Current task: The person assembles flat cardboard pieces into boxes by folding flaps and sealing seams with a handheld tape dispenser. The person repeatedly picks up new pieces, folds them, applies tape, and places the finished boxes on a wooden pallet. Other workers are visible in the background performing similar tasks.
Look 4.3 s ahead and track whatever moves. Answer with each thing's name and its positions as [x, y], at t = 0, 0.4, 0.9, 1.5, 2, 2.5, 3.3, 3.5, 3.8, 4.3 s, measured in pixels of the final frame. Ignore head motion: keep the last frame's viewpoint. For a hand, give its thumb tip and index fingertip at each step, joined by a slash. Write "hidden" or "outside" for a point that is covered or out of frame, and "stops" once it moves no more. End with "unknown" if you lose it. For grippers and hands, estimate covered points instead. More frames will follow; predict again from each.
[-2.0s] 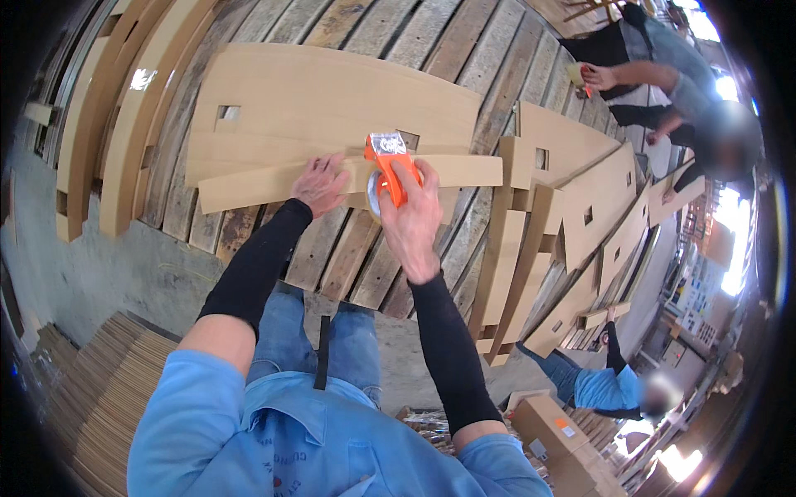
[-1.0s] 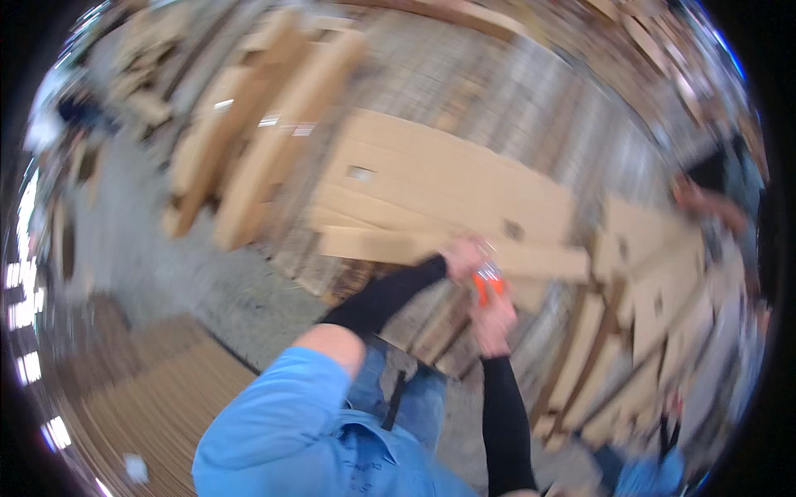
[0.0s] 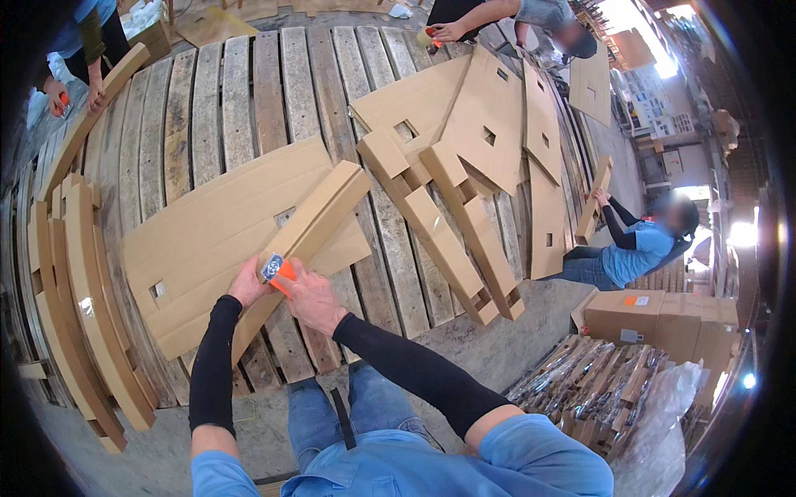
orange tape dispenser: [279, 272] [272, 264] [305, 288] [279, 264] [293, 269] [323, 306] [416, 339] [410, 321] [423, 296] [430, 299]
long folded cardboard box: [284, 252] [276, 260] [257, 266] [257, 264] [258, 261] [254, 268] [67, 347] stops
cardboard box blank with two square holes: [228, 236] [228, 236] [228, 236] [228, 236] [228, 236] [228, 236] [228, 236] [241, 247] [241, 252] [250, 243]
left hand: [280, 289]/[266, 260] [279, 296]/[260, 276] [271, 288]/[252, 263] [274, 273]/[261, 258] [282, 266]/[263, 252] [277, 266]/[271, 249] [127, 310]/[106, 299] [202, 324]/[175, 319] [204, 340]/[177, 340] [215, 340]/[189, 343]
right hand: [292, 295]/[277, 276] [285, 287]/[274, 270] [325, 309]/[310, 287] [302, 285]/[285, 263] [307, 288]/[298, 270] [333, 301]/[324, 290] [424, 335]/[419, 319] [422, 319]/[416, 300] [434, 294]/[429, 277] [364, 227]/[377, 204]

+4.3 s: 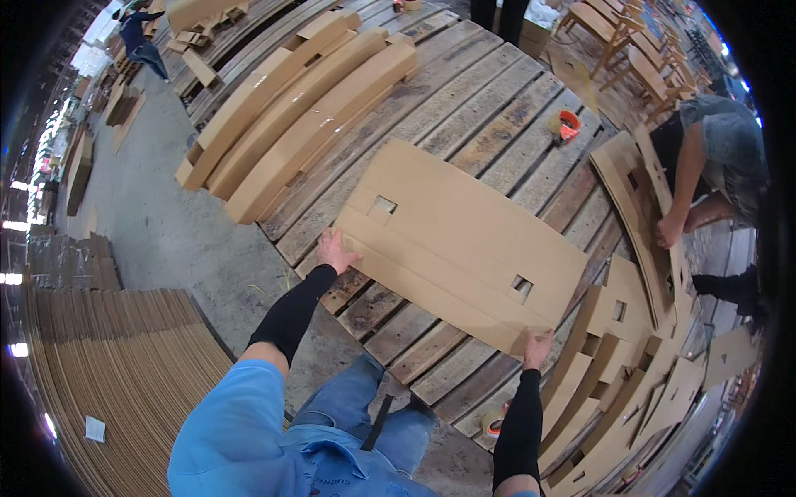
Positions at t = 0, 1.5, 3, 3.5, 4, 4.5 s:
orange tape dispenser: [496, 421] [496, 421] [496, 421] [496, 421] [493, 412] [453, 413]
cardboard box blank with two square holes: [458, 245] [448, 304] [452, 304] [474, 325] [457, 339] [442, 342]
left hand: [359, 256]/[340, 231] [432, 324]/[433, 318] [437, 328]/[435, 325] [429, 324]/[441, 304] [413, 347]/[415, 332] [419, 354]/[422, 341]
right hand: [528, 334]/[549, 331] [486, 343]/[487, 337] [467, 339]/[476, 314] [474, 349]/[488, 331] [486, 418]/[507, 414] [458, 418]/[465, 411]

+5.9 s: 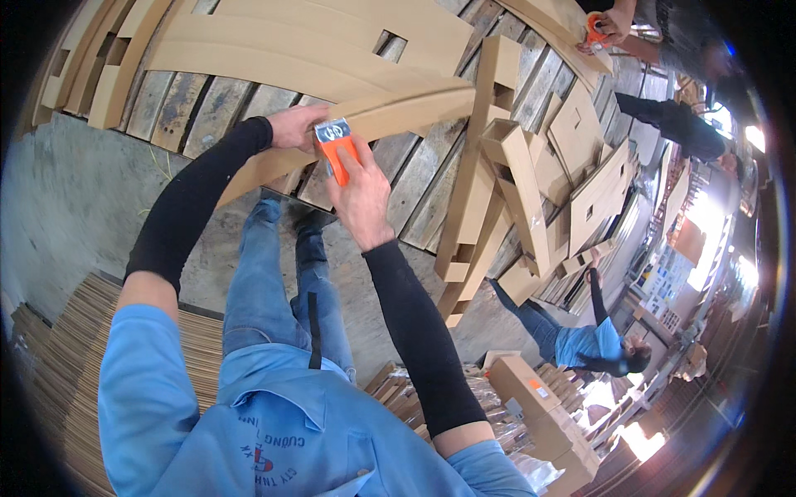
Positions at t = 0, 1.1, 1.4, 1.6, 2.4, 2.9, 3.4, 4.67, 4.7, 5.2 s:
orange tape dispenser: [337, 149] [341, 167] [346, 174] [371, 243] [404, 278] [422, 211] [449, 211] [456, 199] stops
cardboard box blank with two square holes: [342, 129] [318, 135] [317, 131] [311, 140] outside outside outside hidden hidden hidden
cardboard box blank with two square holes: [311, 40] [311, 40] [311, 40] [311, 40] [311, 40] [315, 37] [321, 57] [292, 148] [295, 140] [295, 131]
left hand: [311, 152]/[327, 125] [334, 148]/[321, 122] [329, 146]/[334, 121] [324, 144]/[333, 127] [234, 28]/outside [307, 119]/[331, 86] [331, 141]/[357, 108] [240, 186]/[240, 171] [245, 180]/[246, 165] [272, 171]/[268, 168]
right hand: [335, 178]/[342, 150] [337, 186]/[340, 168] [345, 185]/[341, 170] [370, 239]/[368, 220] [400, 283]/[414, 269] [423, 223]/[429, 204] [441, 214]/[456, 204] [339, 200]/[350, 183] [341, 193]/[351, 178] [346, 128]/[353, 85]

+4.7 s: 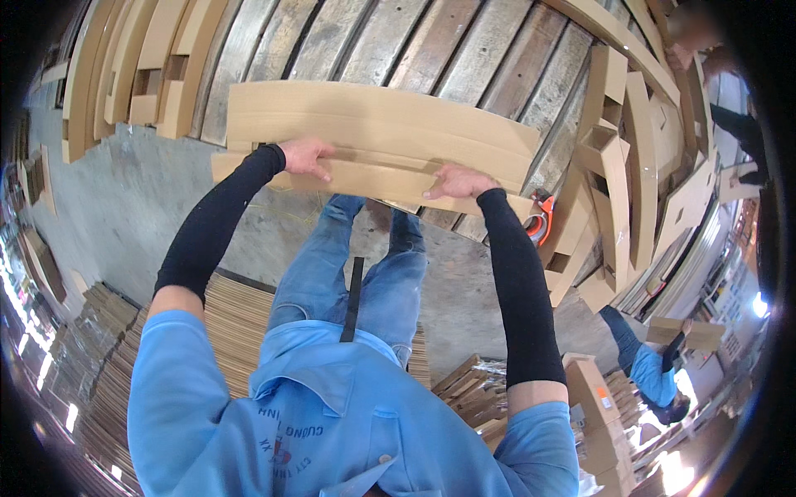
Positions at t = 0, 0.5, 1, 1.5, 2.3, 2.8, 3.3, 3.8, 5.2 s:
orange tape dispenser: [540, 220] [540, 220] [540, 220] [540, 220] [540, 220] [514, 211] [449, 102] [453, 162] [467, 185]
cardboard box blank with two square holes: [377, 142] [375, 133] [384, 130] [380, 117] [405, 130] [416, 120] [414, 125] [412, 126] [417, 134]
left hand: [327, 184]/[328, 168] [354, 175]/[350, 172] [359, 157]/[356, 155] [363, 164]/[359, 163] [394, 153]/[396, 138] [413, 145]/[412, 130] [416, 143]/[415, 129] [412, 148]/[415, 129] [428, 155]/[421, 132]
right hand: [424, 197]/[435, 180] [428, 131]/[431, 87] [434, 118]/[432, 102] [402, 143]/[409, 104] [510, 204]/[547, 198] [516, 222]/[524, 223] [448, 123]/[456, 92] [452, 185]/[454, 158] [462, 206]/[459, 180]

